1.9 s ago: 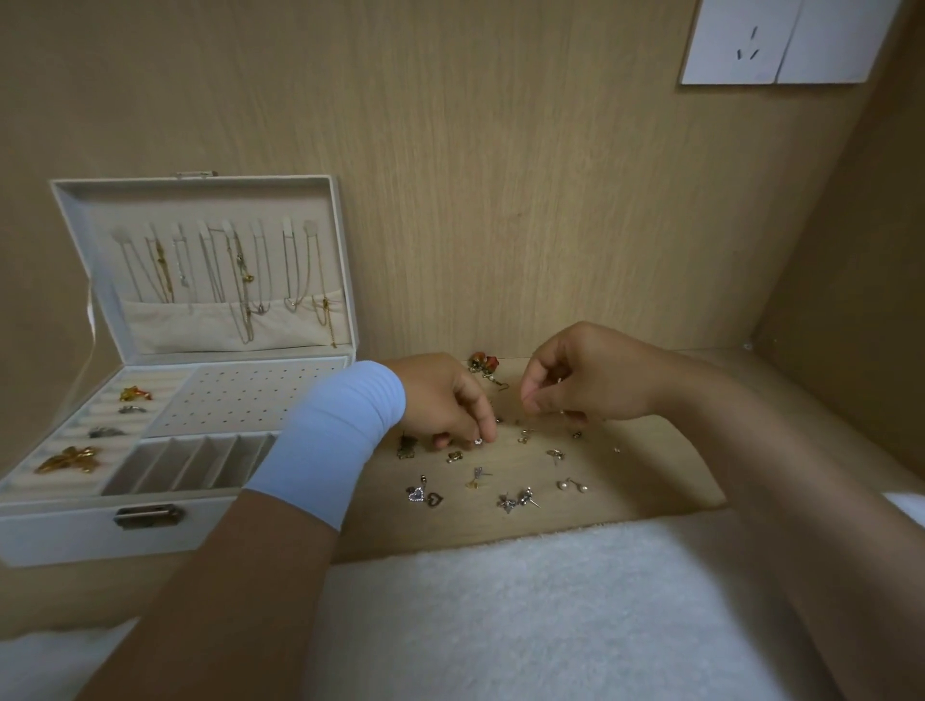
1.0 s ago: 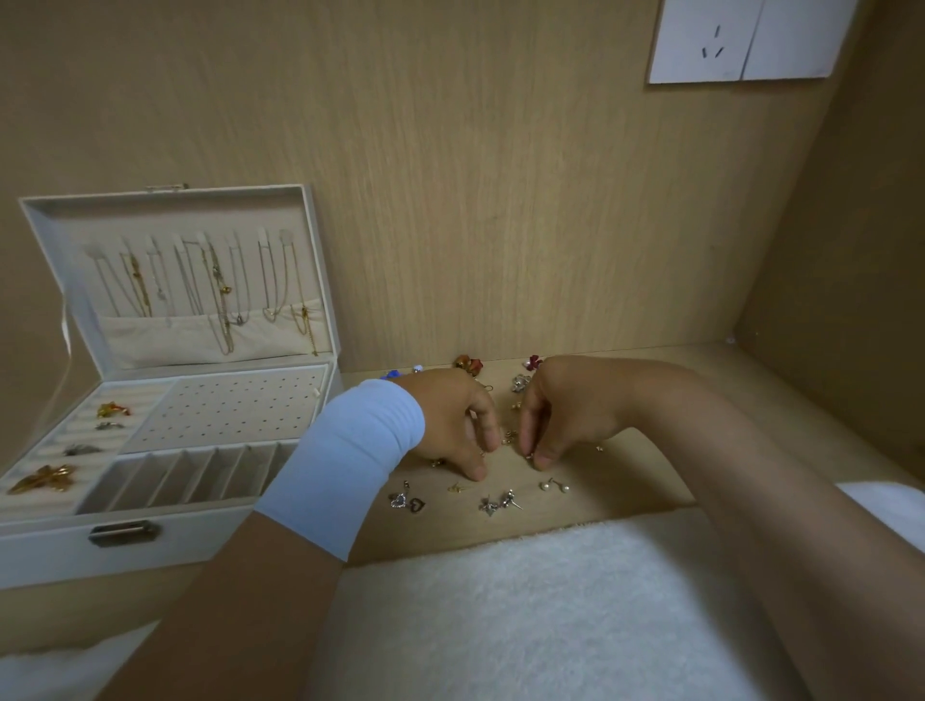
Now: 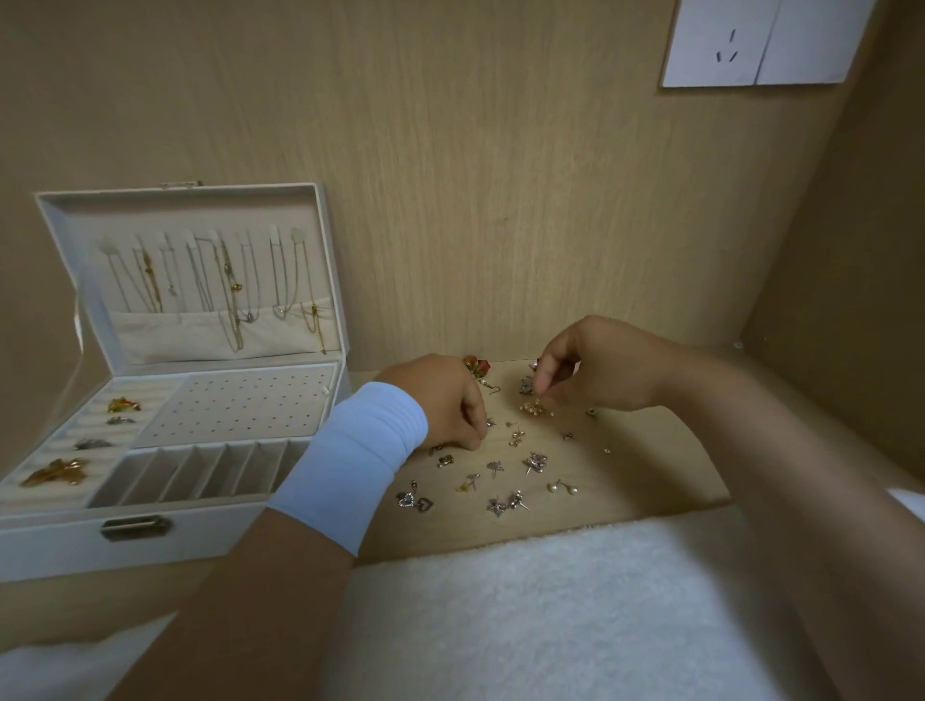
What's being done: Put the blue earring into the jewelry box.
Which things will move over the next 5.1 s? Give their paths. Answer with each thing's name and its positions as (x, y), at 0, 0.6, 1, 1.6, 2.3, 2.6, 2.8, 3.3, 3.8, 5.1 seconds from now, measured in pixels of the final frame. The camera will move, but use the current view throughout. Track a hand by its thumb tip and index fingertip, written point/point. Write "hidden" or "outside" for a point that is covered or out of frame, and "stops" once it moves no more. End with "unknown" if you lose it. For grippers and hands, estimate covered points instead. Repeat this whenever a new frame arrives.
small silver stud earring: (473, 478) (473, 478) (473, 478) (473, 478) (477, 477) (476, 418) (478, 414) (472, 439) (475, 444) hidden
left hand: (481, 441)/(488, 436) (517, 377)/(514, 371) (528, 344)/(515, 350) (487, 468)/(492, 454) (490, 470)/(487, 465) (476, 414)/(482, 422) (475, 406)/(490, 406) (471, 428)/(477, 433) (474, 436)/(476, 422) (512, 474)/(520, 460)
right hand: (542, 402)/(536, 397) (537, 387)/(520, 367) (524, 372)/(519, 360) (539, 399)/(517, 403) (500, 425)/(483, 434) (512, 402)/(494, 393) (510, 403)/(501, 398) (483, 445)/(475, 437) (486, 441)/(477, 427) (555, 466)/(524, 448)

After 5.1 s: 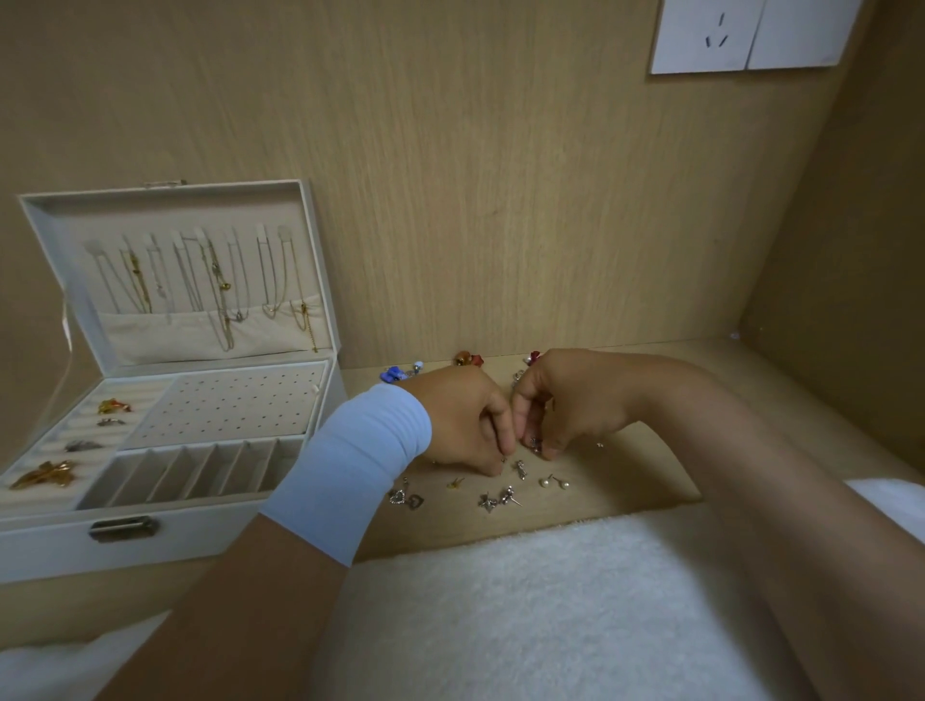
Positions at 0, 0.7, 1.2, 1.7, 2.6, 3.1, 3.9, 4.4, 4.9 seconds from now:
silver stud earring with long post: (488, 464) (488, 464) (488, 464) (488, 464) (488, 464) (489, 412) (509, 336) (507, 456) (507, 465)
small silver cluster earring: (533, 451) (532, 458) (531, 434) (548, 339) (527, 456) stops
left hand: (504, 469)/(512, 455) (500, 469)/(512, 449) (532, 426)/(526, 429) (520, 375)/(529, 345) (440, 352)/(434, 360) (441, 370)/(438, 359) (508, 350)/(509, 337) (511, 462)/(516, 449) (517, 441)/(530, 427)
right hand: (547, 461)/(515, 443) (542, 460)/(517, 445) (530, 438)/(524, 428) (550, 352)/(543, 338) (504, 460)/(494, 445) (485, 413)/(484, 413) (499, 327)/(509, 328) (590, 360)/(576, 361) (598, 397)/(581, 388)

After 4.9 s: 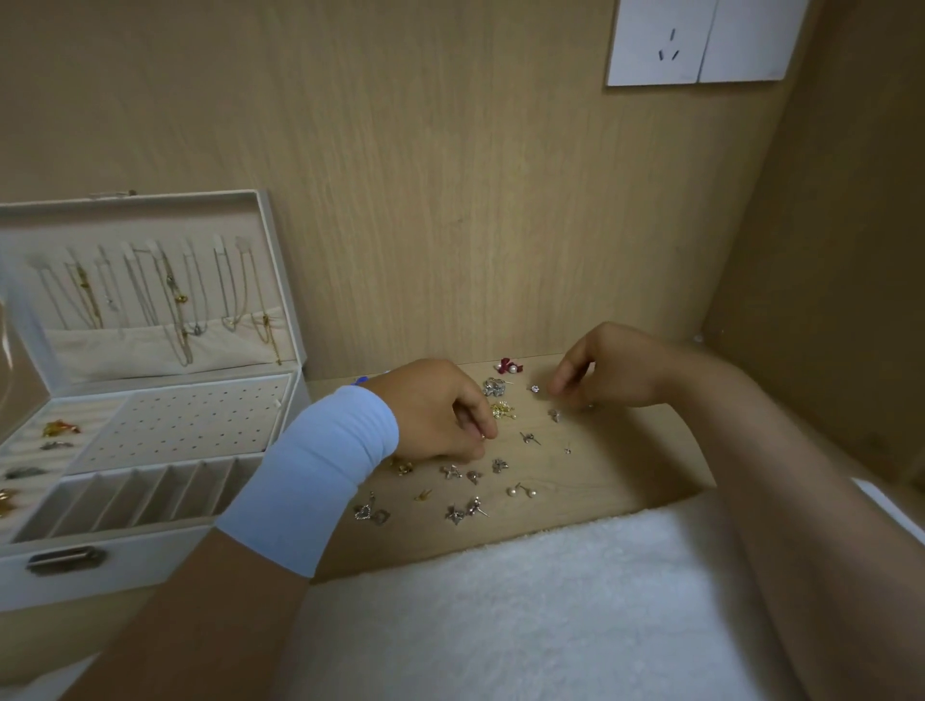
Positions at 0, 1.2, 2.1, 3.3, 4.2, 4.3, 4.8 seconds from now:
silver star earring: (454, 515) (454, 515) (407, 435) (97, 388) (85, 383) (102, 423) (115, 448)
silver star earring: (473, 506) (473, 506) (422, 439) (82, 444) (91, 455) stops
left hand: (484, 451)/(497, 437) (492, 420)/(499, 411) (406, 435)/(407, 429) (70, 394)/(76, 377) (55, 395)/(48, 383) (68, 411)/(69, 406) (88, 457)/(93, 445)
right hand: (565, 404)/(548, 395) (535, 399)/(526, 402) (426, 455)/(433, 449) (76, 446)/(81, 451) (53, 401)/(33, 381) (81, 426)/(74, 416) (95, 454)/(91, 453)

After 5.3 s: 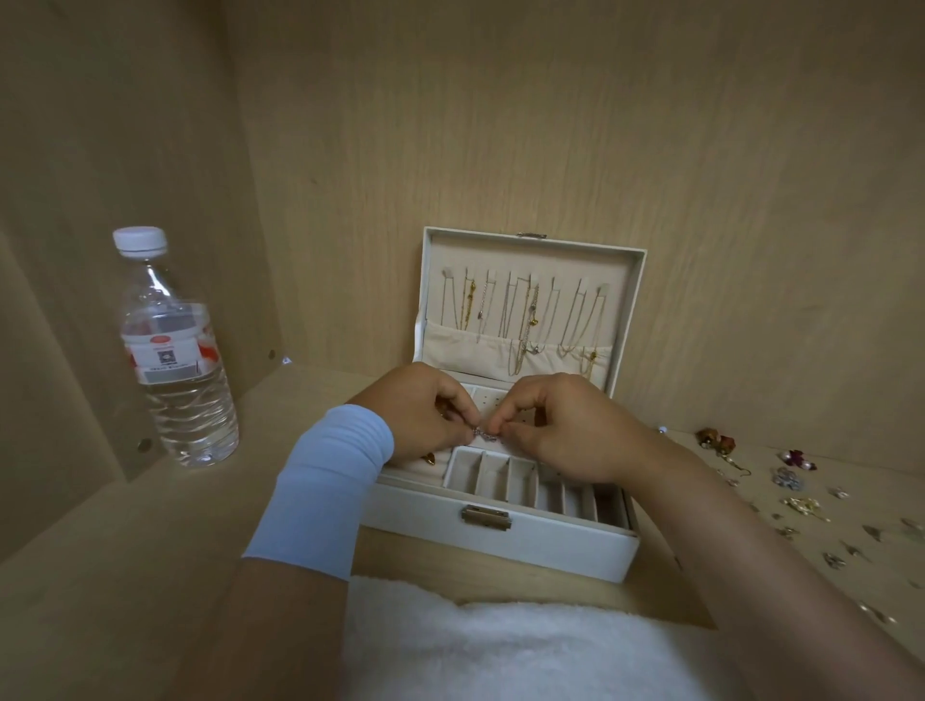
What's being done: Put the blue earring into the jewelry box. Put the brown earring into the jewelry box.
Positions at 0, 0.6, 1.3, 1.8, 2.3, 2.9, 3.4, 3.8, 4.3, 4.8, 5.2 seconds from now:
blue flower earring: (662, 429) (662, 429) (682, 417) (646, 372) (641, 381) (602, 364) (505, 400) (440, 399) (444, 410) (454, 426) (466, 442)
blue flower earring: (656, 441) (656, 441) (656, 441) (656, 441) (653, 438) (670, 376) (570, 372) (465, 458) (463, 470) (465, 474) (465, 482)
left hand: (474, 432)/(484, 428) (656, 399)/(668, 405) (680, 427)/(681, 401) (663, 369)/(648, 378) (661, 343)/(664, 372) (617, 333)/(623, 355) (529, 373)/(526, 386) (452, 368)/(461, 381) (446, 379)/(451, 377) (456, 397)/(450, 391) (473, 408)/(466, 400)
right hand: (504, 428)/(486, 433) (684, 428)/(668, 426) (696, 398)/(690, 402) (651, 434)/(645, 424) (652, 440)/(637, 430) (653, 364)/(631, 377) (549, 385)/(538, 373) (467, 443)/(454, 440) (463, 460)/(450, 419) (462, 453)/(463, 469) (470, 432)/(466, 420)

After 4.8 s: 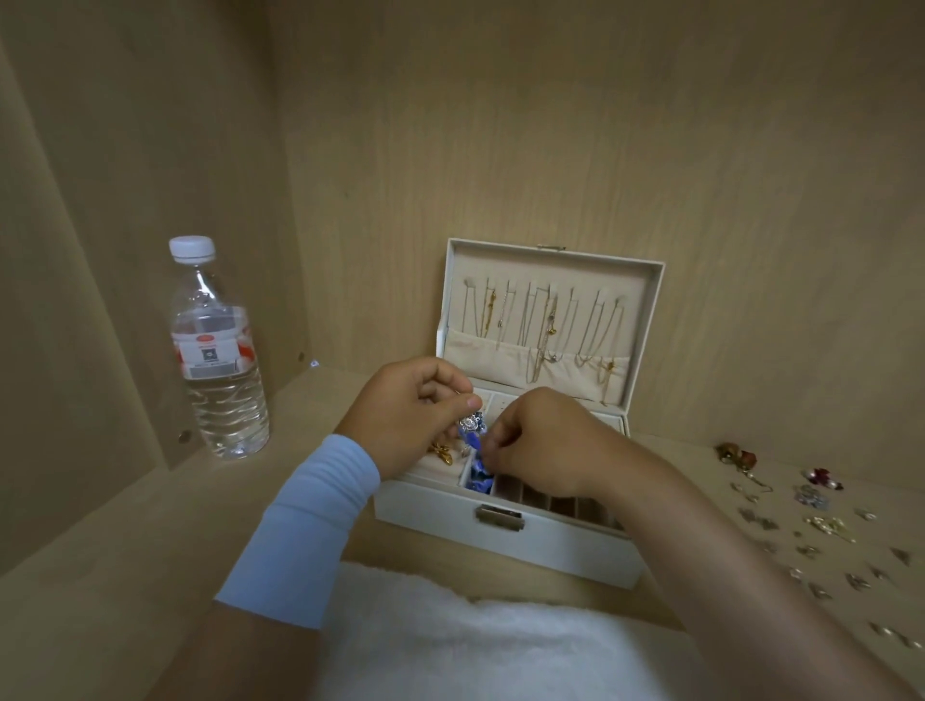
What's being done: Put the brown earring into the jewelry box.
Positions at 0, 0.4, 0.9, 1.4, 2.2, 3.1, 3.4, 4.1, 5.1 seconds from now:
blue flower earring: (471, 428) (483, 444) (484, 471) (478, 473) (486, 469) stops
brown dangling earring: hidden hidden hidden hidden hidden (752, 452) (742, 445) (722, 398) (513, 460)
brown dangling earring: hidden hidden hidden hidden hidden (767, 461) (757, 451) (728, 406) (540, 411)
left hand: (474, 400)/(468, 395) (490, 412)/(484, 404) (480, 451)/(486, 443) (484, 448)/(486, 447) (491, 473)/(488, 451) (727, 421)/(740, 423) (740, 454)/(740, 451) (716, 404)/(723, 393) (514, 467)/(521, 437)
right hand: (479, 454)/(479, 469) (487, 433)/(483, 422) (459, 449)/(480, 457) (476, 469)/(481, 466) (492, 452)/(484, 456) (765, 434)/(760, 435) (753, 456)/(748, 454) (733, 424)/(728, 408) (532, 416)/(532, 397)

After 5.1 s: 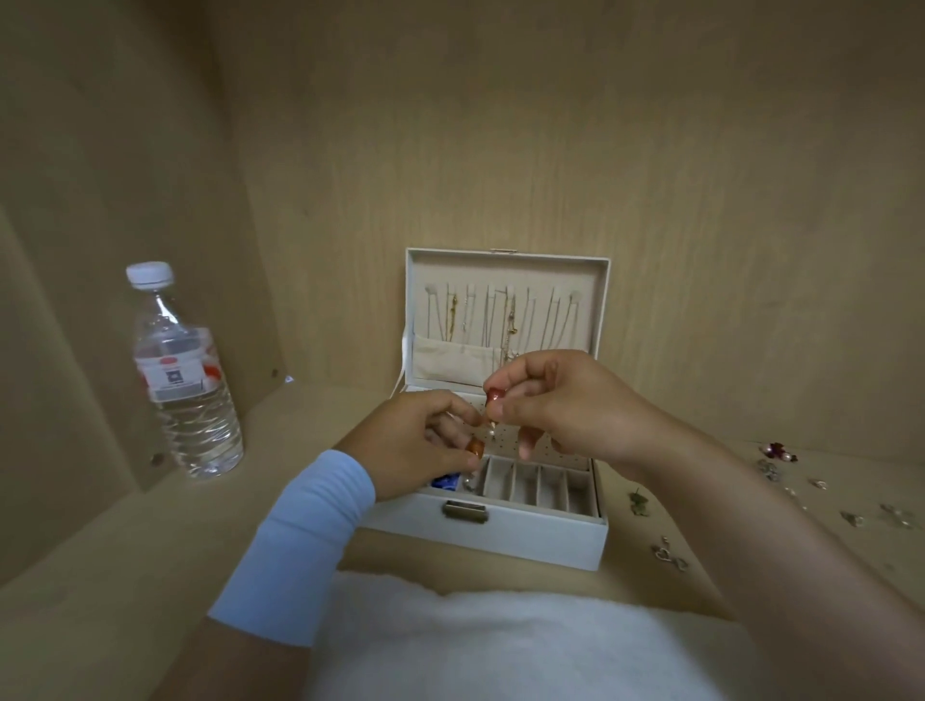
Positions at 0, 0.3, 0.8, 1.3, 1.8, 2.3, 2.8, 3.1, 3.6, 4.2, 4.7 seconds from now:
brown dangling earring: (474, 455) (474, 465) (472, 485) (474, 483) (475, 482) (475, 482) (478, 485) (478, 484) (477, 474) (474, 475) hidden
brown dangling earring: (494, 406) (484, 431) (474, 456) (484, 440) (470, 444) (476, 448) (490, 424) (490, 419) (486, 434) (481, 418) (472, 471)
left hand: (478, 462)/(483, 434) (474, 457)/(487, 450) (456, 442)/(475, 448) (475, 463)/(486, 468) (449, 442)/(468, 443) (459, 447)/(472, 442) (487, 474)/(485, 462) (484, 470)/(490, 466) (485, 462)/(484, 447) (483, 459)/(483, 453) (459, 443)/(480, 446)
right hand: (488, 412)/(488, 393) (481, 439)/(479, 420) (463, 475)/(466, 456) (476, 438)/(488, 427) (467, 451)/(476, 450) (478, 426)/(479, 446) (493, 395)/(488, 415) (496, 391)/(491, 407) (486, 408)/(484, 422) (486, 392)/(483, 405) (464, 483)/(466, 479)

